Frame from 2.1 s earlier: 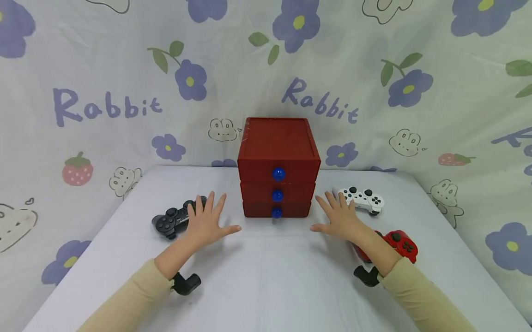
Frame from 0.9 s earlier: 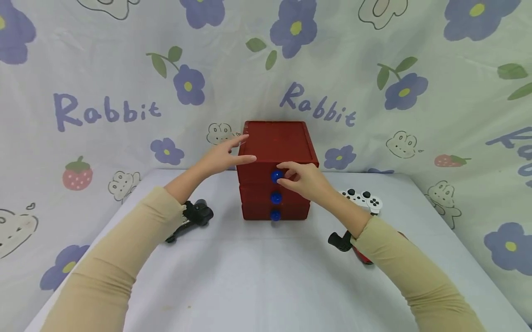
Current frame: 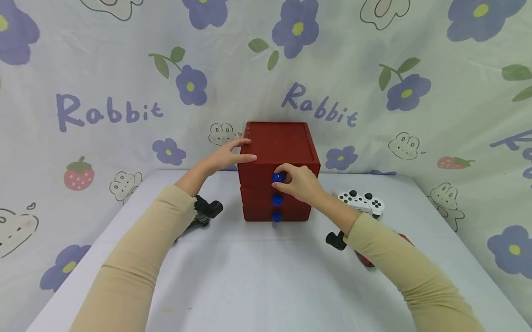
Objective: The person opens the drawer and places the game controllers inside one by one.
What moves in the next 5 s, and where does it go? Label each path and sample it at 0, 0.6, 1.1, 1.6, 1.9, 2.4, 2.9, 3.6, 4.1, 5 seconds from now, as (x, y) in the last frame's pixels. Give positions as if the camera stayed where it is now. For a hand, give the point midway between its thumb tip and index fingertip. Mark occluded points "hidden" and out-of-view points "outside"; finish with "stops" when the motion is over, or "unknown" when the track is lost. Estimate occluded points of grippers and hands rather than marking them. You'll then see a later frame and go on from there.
red drawer with blue knob: (278, 175) (279, 184) (279, 191) (279, 197) (280, 201) (282, 209) stops
right hand: (265, 180) (267, 194) (268, 205) (267, 218) (267, 228) (270, 246) (269, 256) (289, 243) (334, 220) (378, 224)

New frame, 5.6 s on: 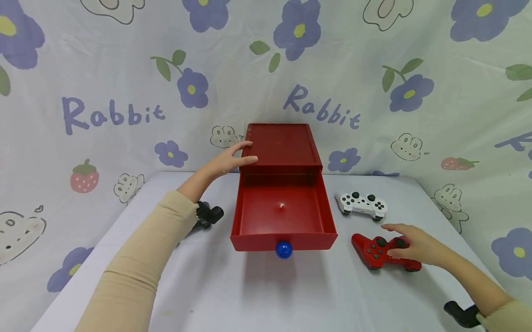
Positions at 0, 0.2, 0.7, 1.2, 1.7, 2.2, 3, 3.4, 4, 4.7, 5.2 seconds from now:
red game controller: (385, 251) (385, 251) (383, 250) (383, 246) (388, 224) (394, 196) (366, 164) (340, 159) (306, 160) (278, 185) (276, 196)
right hand: (377, 243) (375, 250) (374, 254) (373, 250) (377, 228) (383, 198) (355, 164) (329, 155) (293, 157) (264, 184) (262, 196)

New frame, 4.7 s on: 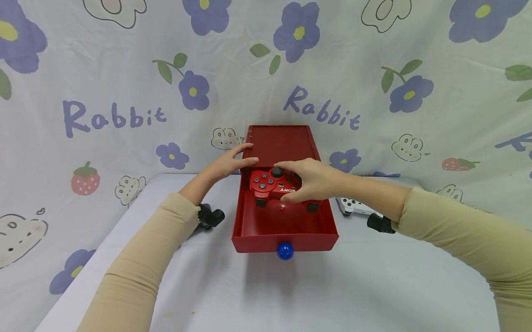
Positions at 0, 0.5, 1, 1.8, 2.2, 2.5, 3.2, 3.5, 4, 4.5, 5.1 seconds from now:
red drawer with blue knob: (283, 218) (283, 218) (283, 218) (283, 218) (283, 218) (283, 218) (283, 218) (290, 216) (291, 214) (288, 203) (286, 200)
red game controller: (284, 185) (281, 196) (281, 202) stops
right hand: (268, 184) (265, 196) (265, 201) (266, 204) (270, 197) (274, 194) (281, 253) (277, 260) (277, 249) (274, 226) (273, 219)

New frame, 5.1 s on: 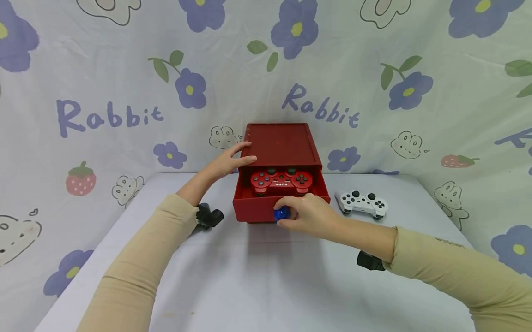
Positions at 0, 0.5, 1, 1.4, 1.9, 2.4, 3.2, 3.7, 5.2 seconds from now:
red drawer with blue knob: (280, 200) (282, 196) (281, 192) (281, 189) (281, 185) (280, 179) stops
right hand: (269, 220) (270, 212) (268, 205) (268, 199) (267, 193) (267, 186) (267, 182) (268, 192) (268, 206)

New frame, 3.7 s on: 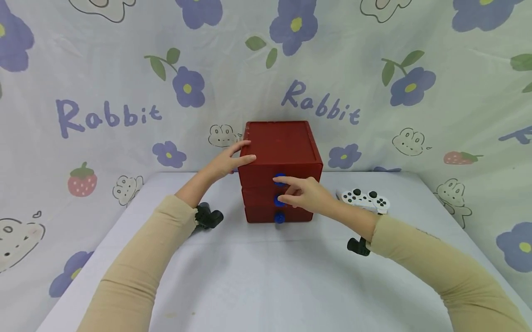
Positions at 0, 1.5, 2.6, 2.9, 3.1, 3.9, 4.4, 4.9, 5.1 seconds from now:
red drawer with blue knob: (278, 197) (279, 198) (281, 216) (282, 221) (281, 224) (282, 231) stops
right hand: (268, 191) (268, 205) (268, 236) (270, 247) (270, 252) (271, 273) (278, 261) (329, 173) (342, 163)

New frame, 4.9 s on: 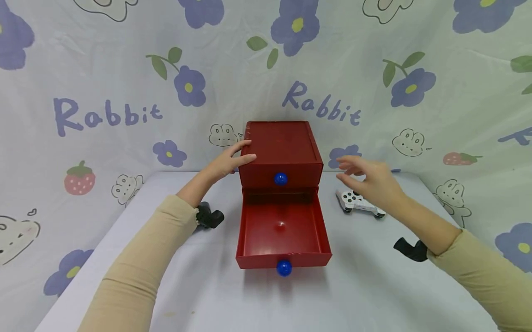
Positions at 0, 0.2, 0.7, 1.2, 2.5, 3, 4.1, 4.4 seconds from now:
white game controller: (362, 203) (362, 203) (362, 203) (363, 200) (364, 200) (364, 191) (375, 184) (373, 188)
right hand: (330, 172) (343, 162) (356, 181) (353, 197) (350, 199) (351, 191) (359, 183) (356, 187)

